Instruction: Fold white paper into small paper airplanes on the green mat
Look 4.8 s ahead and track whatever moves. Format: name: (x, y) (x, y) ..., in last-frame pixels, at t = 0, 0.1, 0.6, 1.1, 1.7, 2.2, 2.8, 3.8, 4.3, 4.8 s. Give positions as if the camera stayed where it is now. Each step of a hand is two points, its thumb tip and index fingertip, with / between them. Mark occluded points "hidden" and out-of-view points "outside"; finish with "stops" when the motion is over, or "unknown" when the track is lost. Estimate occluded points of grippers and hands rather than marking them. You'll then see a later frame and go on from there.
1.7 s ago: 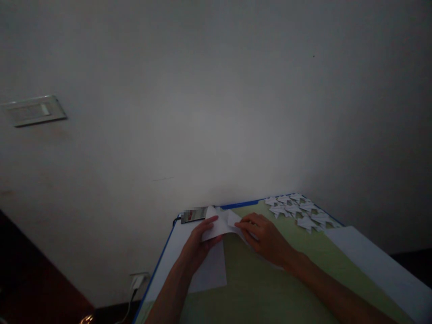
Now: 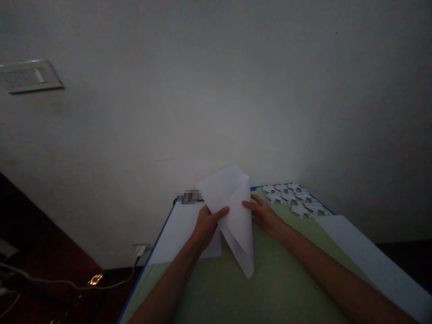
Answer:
white paper sheet: (234, 207) (234, 208) (234, 205) (242, 219) (250, 236) (254, 229) (255, 231) (247, 204) (230, 186) (235, 186)
left hand: (230, 210)/(227, 204) (229, 208)/(226, 202) (228, 207)/(227, 204) (236, 215)/(236, 213) (244, 223)/(243, 220) (237, 215)/(242, 221) (248, 229)/(248, 219) (232, 213)/(236, 209) (222, 200)/(216, 197) (228, 197)/(201, 179)
right hand: (244, 201)/(245, 193) (243, 204)/(243, 196) (244, 199)/(251, 193) (252, 196)/(251, 188) (237, 221)/(237, 220) (245, 207)/(245, 209) (248, 206)/(249, 207) (247, 208)/(242, 190) (242, 202)/(254, 201) (238, 205)/(244, 190)

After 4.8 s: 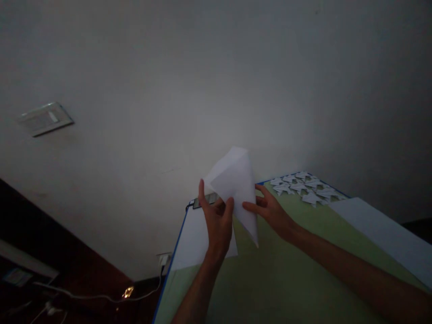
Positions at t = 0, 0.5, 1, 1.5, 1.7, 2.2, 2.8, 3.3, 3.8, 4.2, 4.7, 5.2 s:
white paper sheet: (238, 185) (243, 131) (238, 169) (240, 170) (237, 163) (233, 162) (233, 165) (232, 168) (231, 166) (233, 167) stops
left hand: (232, 197)/(205, 184) (214, 154)/(214, 131) (224, 167)/(230, 156) (193, 153)/(167, 123) (198, 141)/(188, 126) (205, 132)/(204, 134) (198, 128)/(188, 133) (150, 125)/(173, 127) (143, 127)/(165, 124) (145, 129)/(162, 130) (139, 132)/(156, 133) (144, 132)/(163, 126)
right hand: (243, 203)/(248, 187) (269, 113)/(268, 98) (250, 155)/(247, 159) (262, 148)/(256, 144) (260, 141)/(255, 134) (255, 142)/(248, 132) (256, 145)/(247, 135) (256, 146)/(247, 140) (257, 146)/(247, 141) (257, 145)/(246, 140) (257, 146)/(250, 142) (260, 142)/(254, 139)

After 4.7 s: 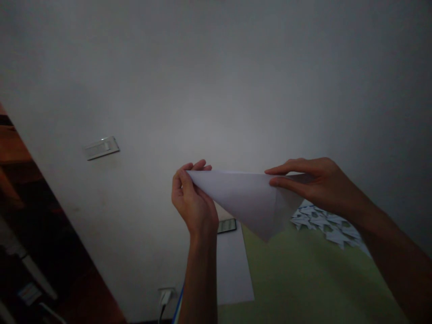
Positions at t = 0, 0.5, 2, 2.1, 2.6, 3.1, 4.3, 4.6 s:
left hand: (181, 168)/(191, 168) (185, 169)/(197, 163) (183, 171)/(189, 169) (182, 171)/(188, 170) (183, 171)/(189, 168) (178, 173)/(185, 171) (199, 163)/(210, 168) (198, 162)/(207, 167)

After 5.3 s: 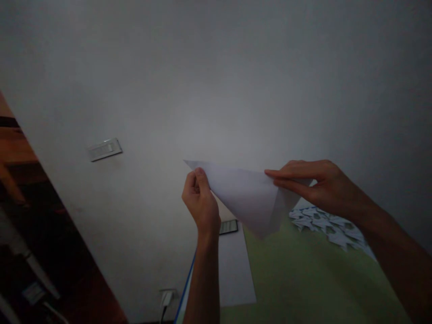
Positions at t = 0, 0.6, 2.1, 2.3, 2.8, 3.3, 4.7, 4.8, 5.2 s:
white paper sheet: (252, 196) (253, 204) (251, 199) (251, 195) (257, 194) (262, 192) (268, 188) (267, 189) (274, 180)
left hand: (201, 169)/(208, 184) (197, 170)/(205, 179) (205, 170)/(211, 188) (206, 170)/(212, 192) (220, 171)/(219, 194) (229, 175)/(228, 195) (244, 183)/(239, 195) (241, 181)/(239, 192) (249, 186)/(245, 196)
right hand: (276, 183)/(263, 174) (275, 184)/(263, 176) (274, 177)/(264, 170) (274, 174)/(267, 165) (278, 172)/(272, 161) (282, 168)/(278, 156) (291, 163)/(290, 151) (290, 163)/(289, 151) (295, 159)/(296, 147)

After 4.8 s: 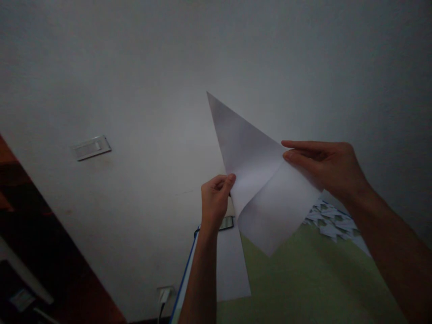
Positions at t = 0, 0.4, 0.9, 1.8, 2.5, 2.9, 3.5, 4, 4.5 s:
white paper sheet: (263, 182) (270, 173) (270, 168) (276, 162) (266, 166) (259, 200) (271, 211) (284, 232) (286, 240)
left hand: (236, 174)/(235, 187) (245, 179)/(241, 190) (248, 179)/(244, 190) (244, 183)/(240, 186) (239, 188)/(235, 194) (219, 170)/(221, 175) (247, 169)/(248, 173) (235, 165)/(232, 167) (229, 166)/(226, 169)
right hand: (285, 155)/(284, 143) (290, 151)/(291, 139) (292, 148)/(293, 137) (297, 147)/(299, 138) (286, 154)/(286, 147) (270, 175)/(263, 170) (257, 170)/(248, 159) (258, 179)/(246, 172) (255, 184)/(245, 179)

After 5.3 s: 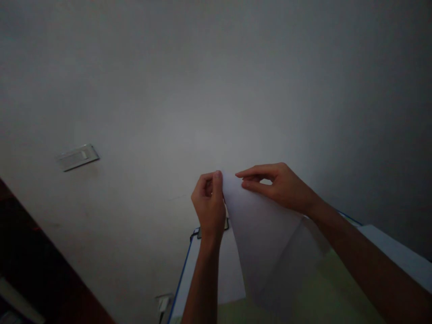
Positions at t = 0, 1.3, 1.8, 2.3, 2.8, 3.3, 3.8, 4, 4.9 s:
white paper sheet: (275, 241) (266, 253) (272, 244) (286, 232) (291, 209) (296, 204) (299, 204) (293, 211) (235, 219)
left hand: (220, 172)/(222, 179) (245, 184)/(244, 192) (251, 193)/(249, 201) (261, 204)/(257, 210) (252, 212)/(249, 217) (234, 214)/(231, 217) (237, 191)/(237, 189) (264, 196)/(264, 188) (233, 187)/(233, 189)
right hand: (242, 185)/(233, 178) (243, 171)/(245, 176) (254, 161)/(256, 166) (284, 144)/(285, 145) (315, 129)/(318, 129) (333, 126)/(336, 129) (296, 139)/(299, 139) (278, 148)/(281, 150) (243, 181)/(239, 180)

